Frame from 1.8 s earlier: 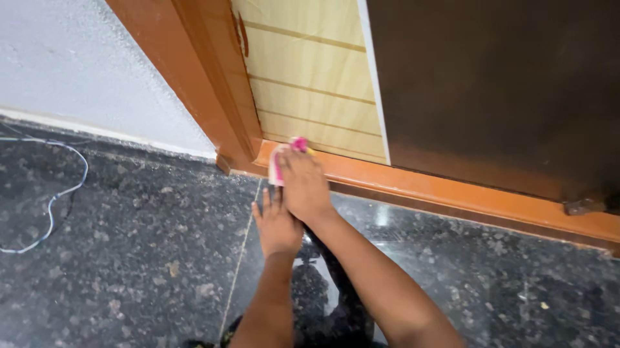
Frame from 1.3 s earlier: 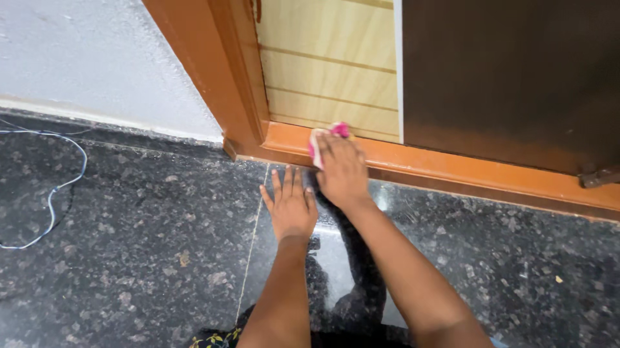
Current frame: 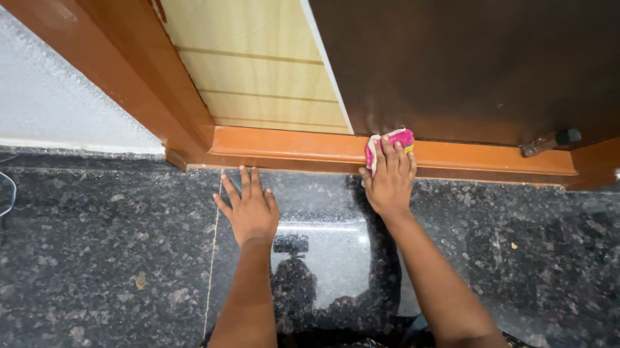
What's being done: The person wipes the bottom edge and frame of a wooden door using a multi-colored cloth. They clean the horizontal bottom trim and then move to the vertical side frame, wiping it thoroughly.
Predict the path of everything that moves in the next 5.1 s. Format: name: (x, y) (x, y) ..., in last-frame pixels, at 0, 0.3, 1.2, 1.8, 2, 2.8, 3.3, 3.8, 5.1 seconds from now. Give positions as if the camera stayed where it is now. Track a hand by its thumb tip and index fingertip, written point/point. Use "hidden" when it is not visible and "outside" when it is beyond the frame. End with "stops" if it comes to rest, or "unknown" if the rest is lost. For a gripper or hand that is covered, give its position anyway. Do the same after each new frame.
multi-colored cloth: (388, 147) (335, 149) (438, 155) (439, 154) (438, 158) (353, 148) (435, 151) (396, 149) (514, 162)
left hand: (266, 190)/(252, 167) (268, 191)/(254, 168) (264, 191)/(260, 181) (329, 144)/(320, 136) (325, 147)/(314, 135) (325, 146)/(313, 134) (326, 146)/(314, 134) (327, 147)/(313, 135) (325, 143)/(310, 131)
right hand: (361, 170)/(378, 142) (308, 175)/(326, 144) (405, 172)/(429, 149) (409, 172)/(426, 149) (420, 173)/(426, 157) (358, 168)/(352, 139) (421, 169)/(433, 145) (387, 172)/(394, 148) (497, 177)/(512, 153)

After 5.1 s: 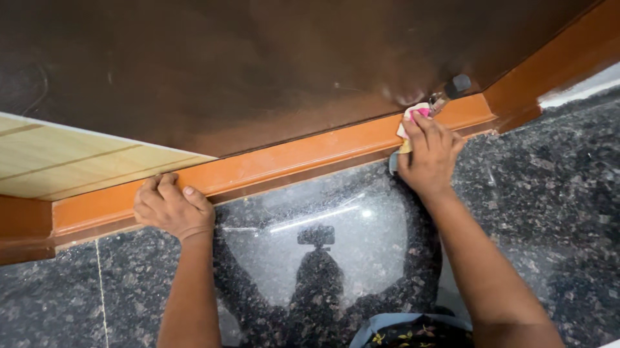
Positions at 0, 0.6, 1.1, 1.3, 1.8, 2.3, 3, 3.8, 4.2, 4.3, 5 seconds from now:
multi-colored cloth: (412, 128) (401, 122) (435, 132) (463, 122) (473, 115) (473, 115) (468, 119) (410, 156) (466, 145) (485, 140) (490, 134)
left hand: (187, 184)/(170, 173) (319, 185)/(289, 156) (330, 185)/(292, 156) (330, 186)/(293, 157) (330, 184)/(294, 154) stops
right hand: (402, 149)/(405, 119) (389, 152)/(391, 127) (443, 137)/(438, 135) (463, 125)/(462, 114) (460, 140)/(472, 103) (479, 128)/(484, 97) (470, 133)/(479, 100) (406, 158)/(418, 148) (475, 142)/(479, 137) (496, 142)/(501, 135) (481, 145)/(494, 133)

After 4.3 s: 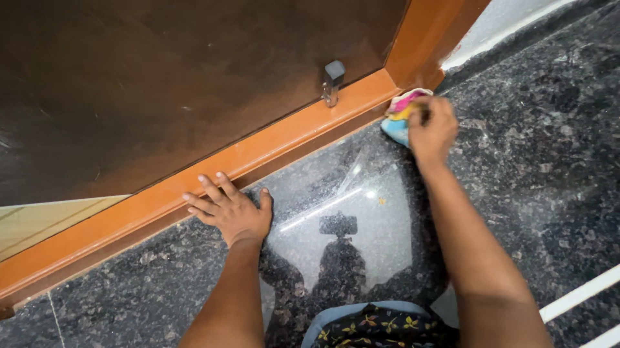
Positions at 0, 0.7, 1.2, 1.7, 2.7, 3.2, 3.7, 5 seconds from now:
multi-colored cloth: (404, 113) (403, 107) (391, 121) (326, 156) (336, 156) (400, 123) (398, 115) (295, 166)
right hand: (415, 112)/(417, 104) (398, 120)/(405, 105) (388, 133)/(394, 119) (336, 161)/(330, 157) (348, 163)/(345, 164) (408, 126)/(407, 116) (393, 122)/(407, 107) (298, 179)/(290, 169)

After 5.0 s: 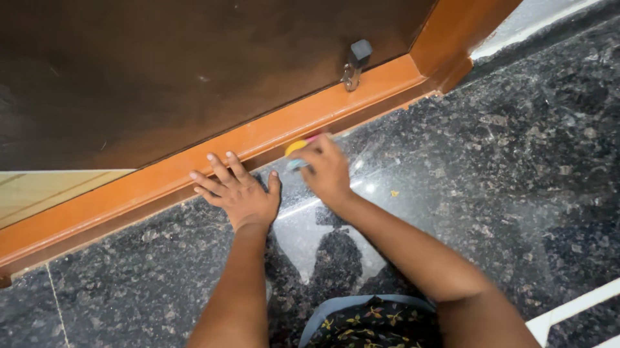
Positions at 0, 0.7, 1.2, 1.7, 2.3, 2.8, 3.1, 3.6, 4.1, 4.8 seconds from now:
multi-colored cloth: (299, 151) (388, 106) (284, 147) (355, 114) (286, 154) (289, 150) (294, 147) (283, 155) (310, 136) (233, 174)
left hand: (274, 173)/(226, 151) (274, 172)/(228, 151) (272, 172)/(225, 153) (273, 173)/(228, 152) (270, 174)/(227, 153) (186, 253)/(130, 234) (187, 254)/(134, 237) (186, 251)/(139, 235) stops
right hand: (302, 165)/(295, 153) (377, 117)/(381, 106) (287, 169)/(275, 162) (349, 128)/(346, 120) (285, 173)/(278, 163) (288, 166)/(283, 157) (293, 162)/(290, 153) (273, 162)/(278, 157) (293, 145)/(299, 142) (241, 189)/(231, 179)

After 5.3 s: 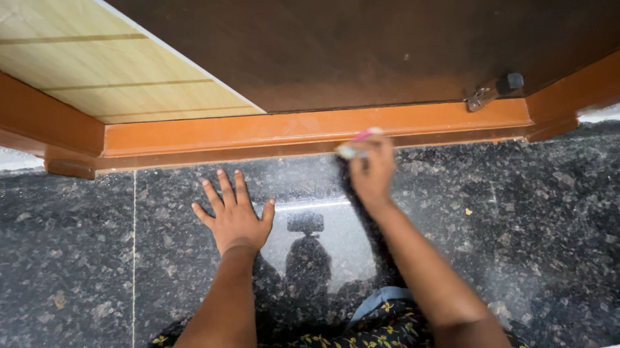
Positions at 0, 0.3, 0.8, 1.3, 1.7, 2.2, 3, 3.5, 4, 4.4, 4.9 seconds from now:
multi-colored cloth: (356, 145) (336, 146) (383, 127) (389, 128) (366, 138) (413, 131) (361, 140) (315, 142) (354, 144) (314, 154) (329, 142)
right hand: (357, 156)/(353, 146) (344, 166)/(335, 162) (370, 141)/(379, 131) (380, 145)/(381, 128) (357, 156)/(357, 144) (400, 145)/(402, 134) (353, 158)/(350, 150) (311, 160)/(305, 138) (348, 157)/(342, 156) (309, 169)/(295, 160) (330, 158)/(322, 142)

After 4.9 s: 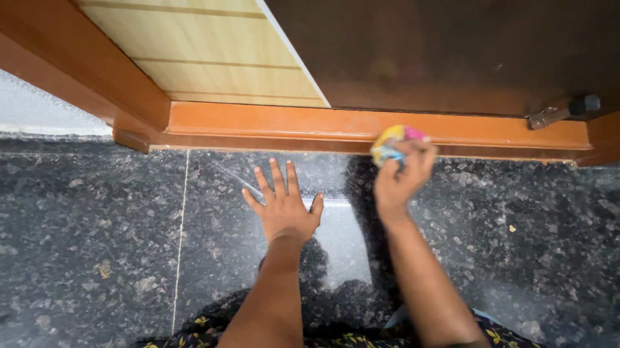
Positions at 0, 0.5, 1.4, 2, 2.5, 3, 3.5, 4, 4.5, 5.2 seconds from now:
multi-colored cloth: (395, 144) (331, 156) (323, 156) (342, 164) (328, 176) (328, 176) (331, 173) (343, 159) (227, 136) (277, 145)
left hand: (319, 195)/(287, 163) (320, 196)/(286, 162) (319, 198)/(286, 165) (320, 195)/(286, 162) (321, 196)/(286, 164) (316, 189)/(287, 164) (337, 172)/(311, 153) (339, 150)/(329, 144) (206, 127)/(201, 134) (257, 136)/(249, 136)
right hand: (396, 160)/(392, 143) (330, 175)/(319, 159) (328, 173)/(322, 167) (360, 156)/(361, 151) (379, 120)/(381, 117) (376, 119)/(381, 114) stops

